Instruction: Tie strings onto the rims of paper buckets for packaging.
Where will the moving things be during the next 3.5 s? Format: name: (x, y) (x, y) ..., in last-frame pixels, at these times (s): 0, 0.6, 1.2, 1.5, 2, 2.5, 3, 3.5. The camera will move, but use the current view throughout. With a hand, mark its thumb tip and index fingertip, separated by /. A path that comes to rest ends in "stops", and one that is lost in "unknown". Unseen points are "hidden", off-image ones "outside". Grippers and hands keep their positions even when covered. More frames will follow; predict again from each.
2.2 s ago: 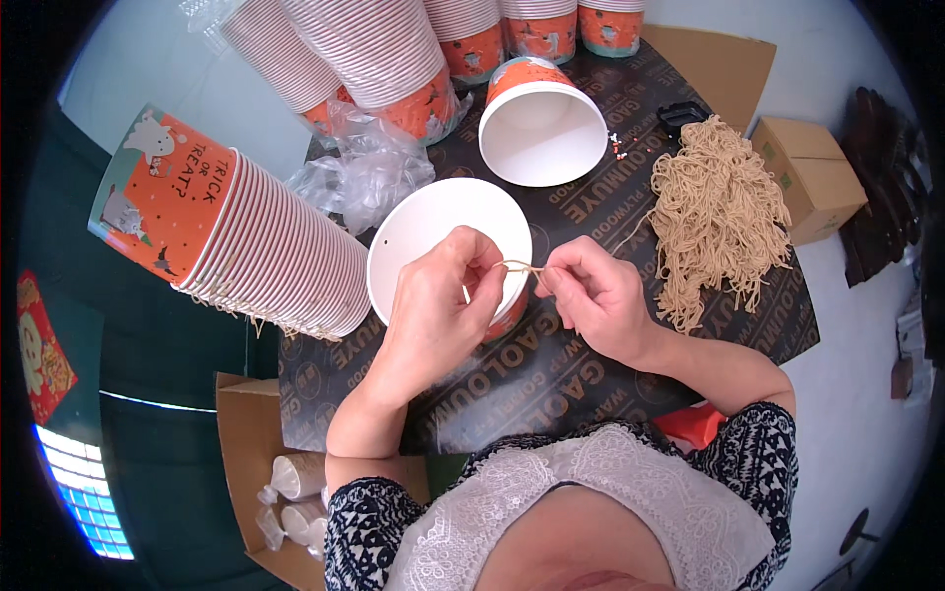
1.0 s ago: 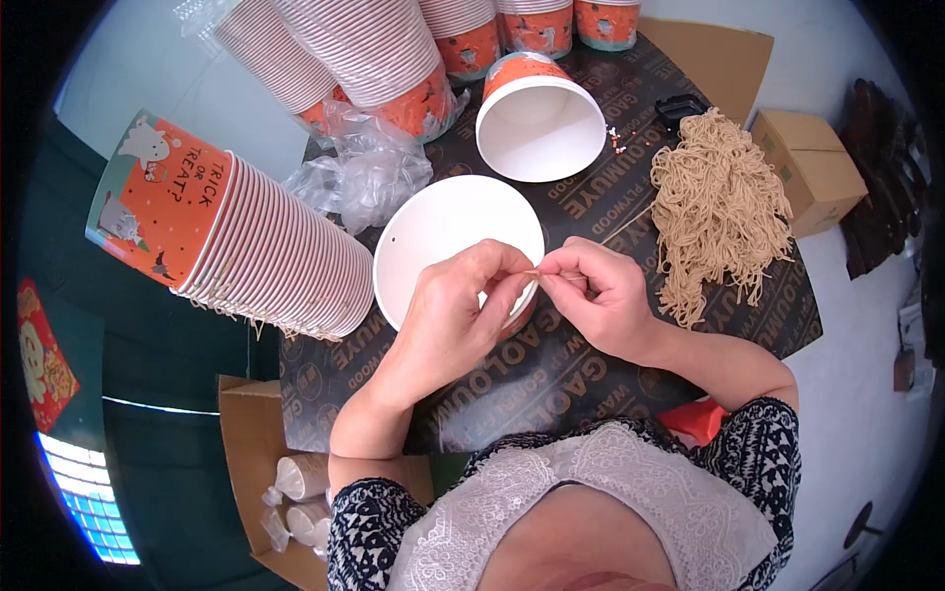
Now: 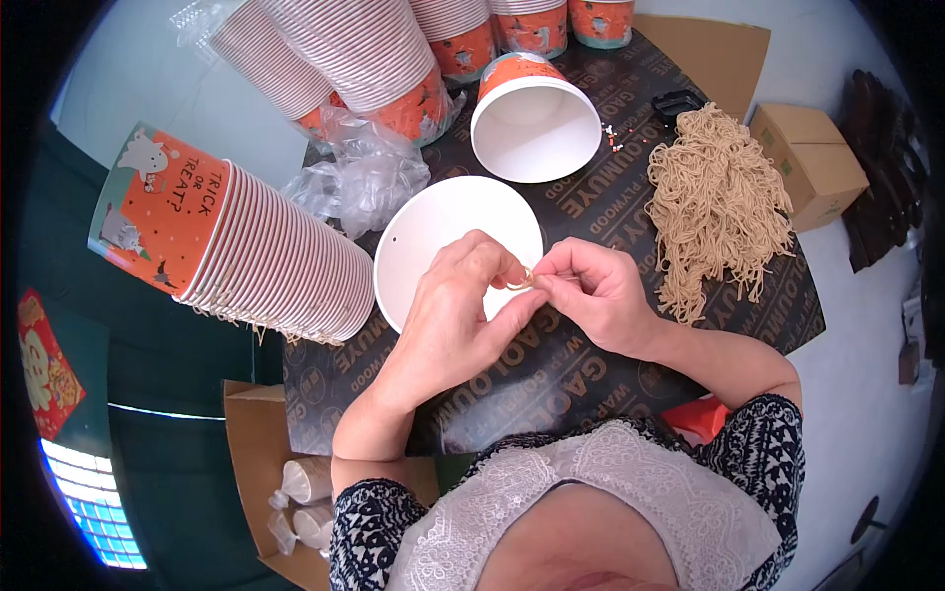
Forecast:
length of tan twine: (529, 279) (589, 244) (586, 258) (578, 283) (579, 265) (562, 208) (546, 201) (546, 207)
left hand: (523, 297)/(508, 284) (507, 287)/(503, 282) (350, 260)/(378, 229) (361, 301)/(388, 270) (522, 307)/(511, 279) (571, 328)/(554, 289) (542, 339)/(542, 347) (505, 331)/(504, 329)
right hand: (537, 283)/(536, 284) (587, 197)/(622, 226) (577, 234)/(591, 250) (592, 288)/(601, 294) (576, 262)/(570, 283) (587, 217)/(571, 240) (571, 237)/(566, 214) (552, 330)/(554, 319)

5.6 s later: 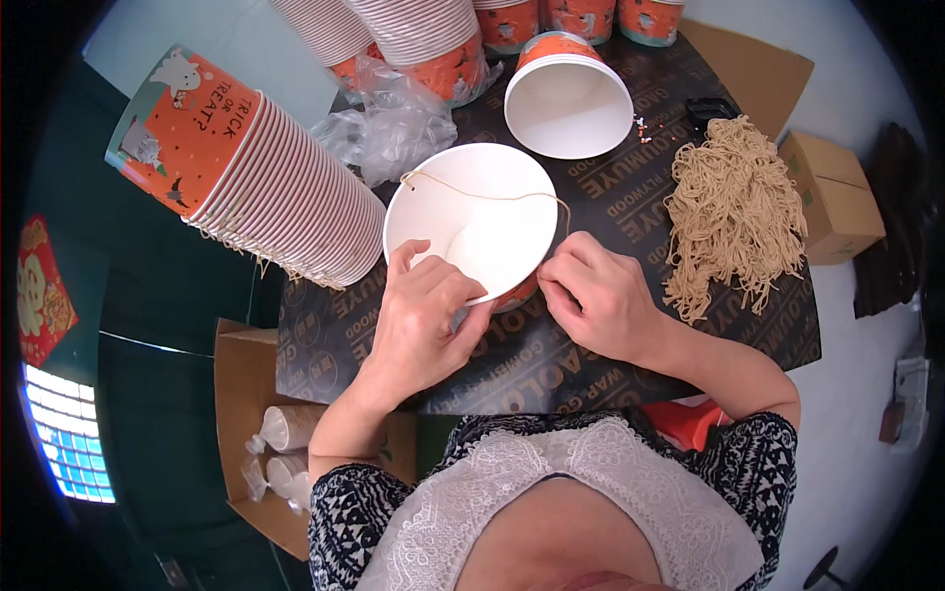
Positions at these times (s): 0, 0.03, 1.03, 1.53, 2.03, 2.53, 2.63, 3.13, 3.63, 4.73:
length of tan twine: (540, 194) (540, 194) (554, 198) (554, 207) (549, 206) (546, 205) (545, 205) (544, 205) (552, 206) (548, 228)
left hand: (481, 302)/(473, 300) (482, 302)/(473, 300) (522, 323)/(535, 298) (532, 325)/(532, 312) (491, 284)/(493, 278) (482, 276)/(475, 276) (483, 277)/(477, 274) (497, 267)/(517, 241) (521, 309)/(505, 314) (538, 343)/(528, 339)
right hand: (550, 282)/(557, 276) (552, 283)/(556, 277) (565, 320)/(568, 315) (560, 317)/(564, 307) (563, 296)/(579, 303) (557, 285)/(573, 290) (556, 283)/(572, 288) (554, 285)/(565, 286) (569, 300)/(570, 293) (564, 301)/(574, 298)

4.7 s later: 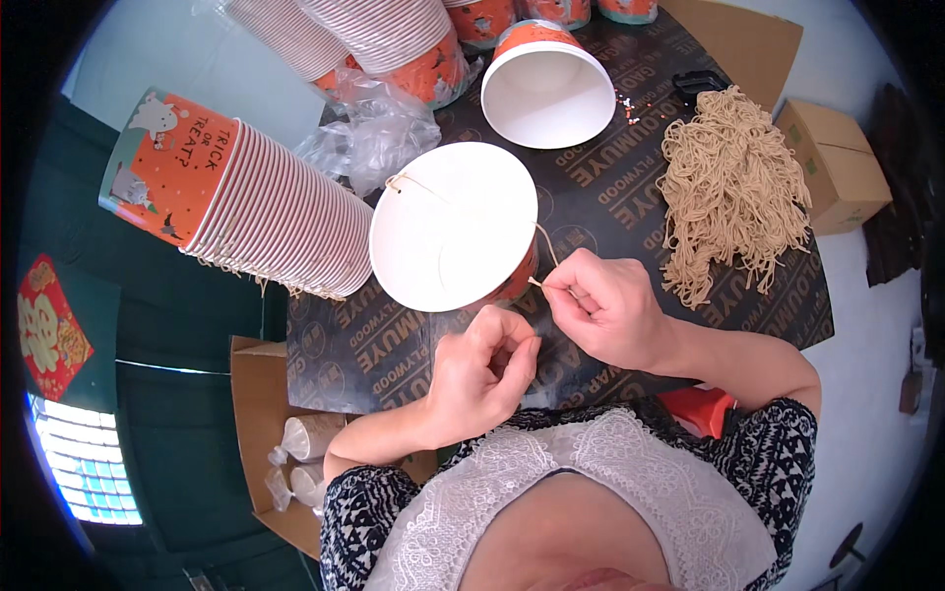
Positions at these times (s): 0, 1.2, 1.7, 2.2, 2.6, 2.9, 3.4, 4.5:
orange paper bucket with white interior: (453, 229) (453, 229) (456, 231) (421, 224) (423, 226) (420, 226) (426, 225) (428, 227)
length of tan twine: (532, 223) (521, 201) (523, 201) (491, 182) (493, 184) (492, 172) (496, 181) (490, 219)
left hand: (532, 341)/(520, 338) (470, 251)/(481, 218) (509, 273)/(512, 276) (451, 218)/(454, 224) (474, 218)/(467, 234) (487, 212)/(491, 214) (500, 218)/(497, 217) (489, 211)/(482, 208)
right hand: (555, 297)/(563, 293) (535, 275)/(546, 274) (529, 279)/(544, 276) (526, 229)/(526, 222) (524, 223)/(527, 215) (529, 199)/(524, 191) (508, 187)/(495, 172) (515, 225)/(517, 216)

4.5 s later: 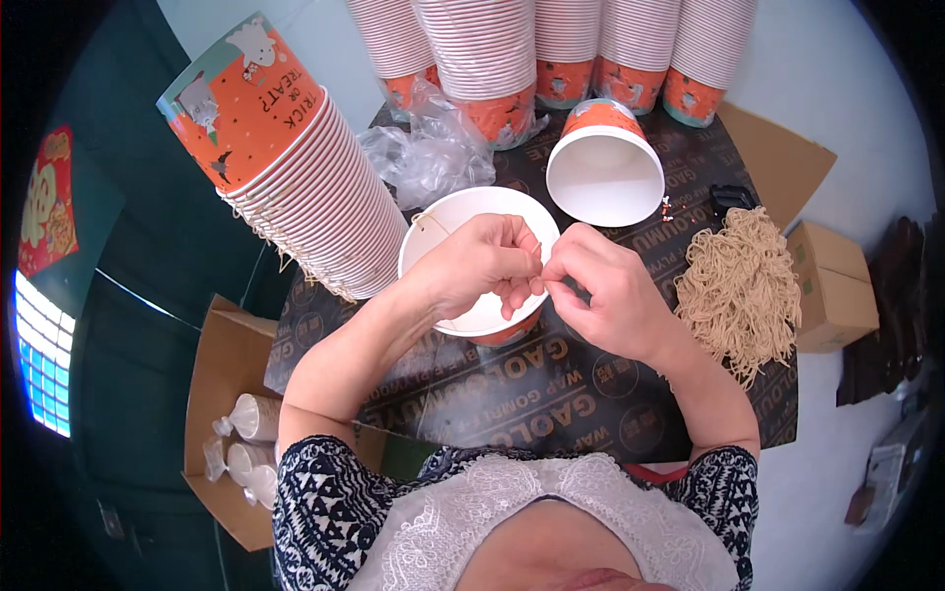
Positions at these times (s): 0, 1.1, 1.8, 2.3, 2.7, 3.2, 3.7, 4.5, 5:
orange paper bucket with white interior: (481, 264) (483, 258) (483, 260) (485, 262) (499, 272) (495, 269) (490, 262) (486, 254) (483, 256)
length of tan twine: (537, 275) (533, 280) (474, 229) (480, 239) (538, 280) (475, 293) (457, 301) (444, 302) (458, 266)
left hand: (537, 267)/(532, 263) (520, 282)/(520, 275) (518, 287)/(538, 262) (524, 289)/(527, 279) (545, 305)/(557, 276) (533, 301)/(547, 287) (514, 299)/(536, 276) (521, 286)/(521, 274) (514, 277)/(511, 279)
right hand: (557, 287)/(564, 280) (554, 278)/(543, 273) (562, 267)/(538, 241) (555, 265)/(552, 257) (556, 277)/(552, 264) (586, 237)/(569, 225) (551, 270)/(544, 265) (543, 282)/(537, 275) (555, 278)/(558, 275)

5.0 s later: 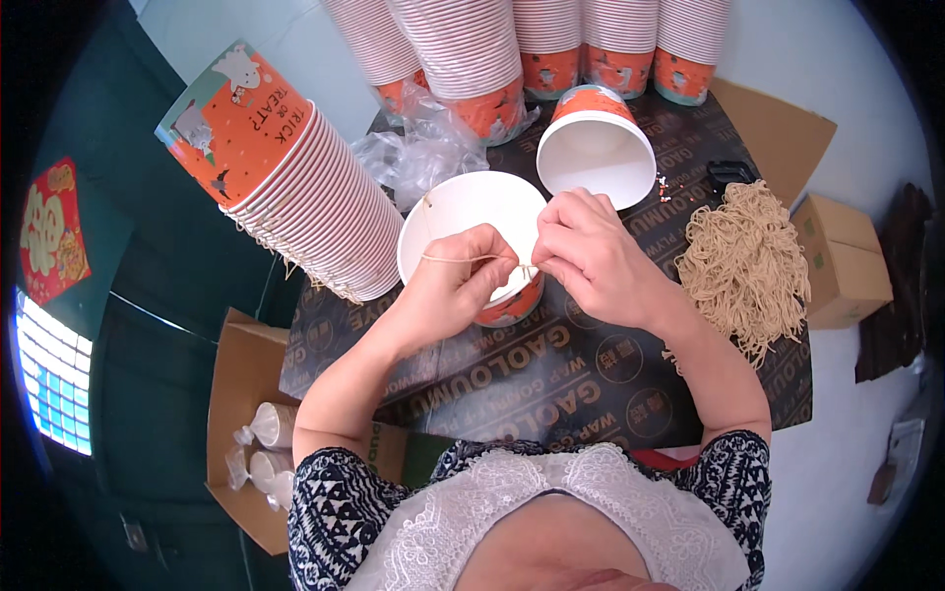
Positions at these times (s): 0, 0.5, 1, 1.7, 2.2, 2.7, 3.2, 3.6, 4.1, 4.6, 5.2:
orange paper bucket with white interior: (475, 248) (472, 247) (467, 246) (464, 252) (466, 257) (467, 253) (465, 253) (462, 253) (462, 253) (461, 254) (455, 263)
length of tan twine: (452, 260) (456, 224) (458, 214) (464, 234) (500, 274) (502, 244) (505, 280) (514, 266) (518, 291) stops
left hand: (508, 267)/(506, 269) (504, 255)/(499, 266) (512, 245)/(511, 248) (495, 284)/(510, 222) (489, 281)/(498, 253) (484, 289)/(495, 282) (506, 285)/(505, 275) (508, 284)/(498, 275) (500, 291)/(507, 279) (506, 296)/(511, 279) (509, 292)/(505, 282)
right hand: (547, 265)/(549, 262) (554, 303)/(548, 297) (533, 294)/(538, 286) (524, 309)/(529, 299) (545, 300)/(540, 290) (525, 280)/(529, 275) (524, 286)/(530, 279) (526, 293)/(520, 289) (527, 287)/(524, 292) (528, 282)/(517, 289) (524, 280)/(519, 285)

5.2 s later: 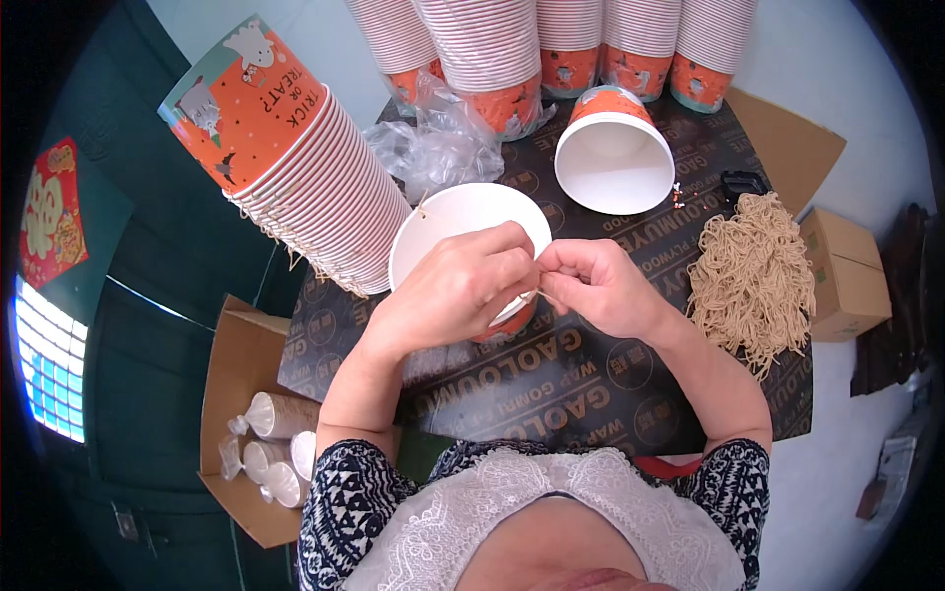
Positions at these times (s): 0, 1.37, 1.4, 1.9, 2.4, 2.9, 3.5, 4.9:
orange paper bucket with white interior: (471, 262) (466, 263) (465, 263) (472, 281) (357, 306) (85, 226) (163, 55) (240, 83)
length of tan twine: (532, 293) (463, 291) (462, 291) (560, 180) (250, 257) (164, 303) (175, 138) hidden
left hand: (525, 294)/(522, 283) (363, 211)/(373, 214) (363, 223)/(376, 219) (423, 350)/(426, 337) (264, 358)/(276, 358) (85, 289)/(91, 279) (203, 7)/(189, 14) (232, 19)/(197, 2)
right hand: (541, 282)/(535, 286) (536, 379)/(515, 371) (535, 377)/(514, 368) (587, 236)/(574, 198) (583, 218)/(568, 210) (584, 219)/(567, 221) (585, 237)/(567, 243) (657, 178)/(634, 188)

